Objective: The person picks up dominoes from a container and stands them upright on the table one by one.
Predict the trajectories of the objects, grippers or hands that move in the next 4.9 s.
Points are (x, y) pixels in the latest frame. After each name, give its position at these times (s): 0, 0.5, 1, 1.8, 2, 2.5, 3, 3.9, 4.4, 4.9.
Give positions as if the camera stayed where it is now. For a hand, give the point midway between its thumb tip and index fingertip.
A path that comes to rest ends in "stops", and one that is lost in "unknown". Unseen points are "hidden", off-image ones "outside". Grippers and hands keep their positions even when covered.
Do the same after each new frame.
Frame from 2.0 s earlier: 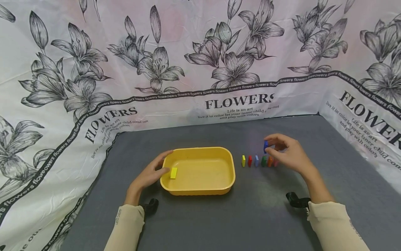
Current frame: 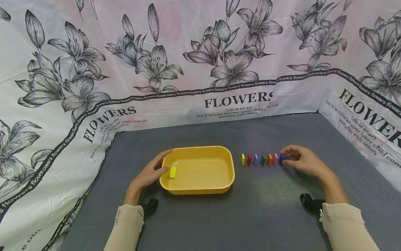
right hand: (283, 158) (284, 157) (284, 156) (255, 145) (237, 148) (201, 161) (182, 170) (174, 176) (176, 176) (178, 176)

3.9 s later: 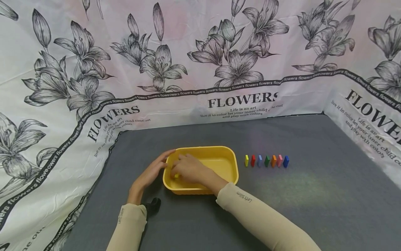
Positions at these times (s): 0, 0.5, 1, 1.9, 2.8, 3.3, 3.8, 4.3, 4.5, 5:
yellow domino: (177, 176) (178, 177) (179, 177) (186, 173) (201, 159) (216, 154) (242, 148) (271, 144) (281, 144) (295, 149)
right hand: (177, 176) (179, 176) (181, 176) (188, 171) (204, 160) (218, 155) (244, 146) (272, 142) (281, 142) (297, 147)

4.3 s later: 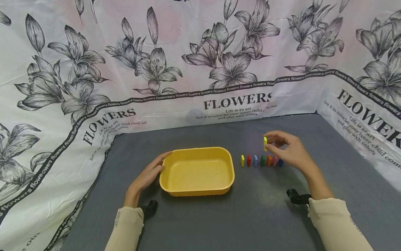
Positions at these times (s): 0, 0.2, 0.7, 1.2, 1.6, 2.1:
yellow domino: (266, 144) (275, 144) (289, 148) (289, 157) stops
right hand: (267, 142) (275, 141) (291, 146) (291, 154) (290, 157) (290, 159)

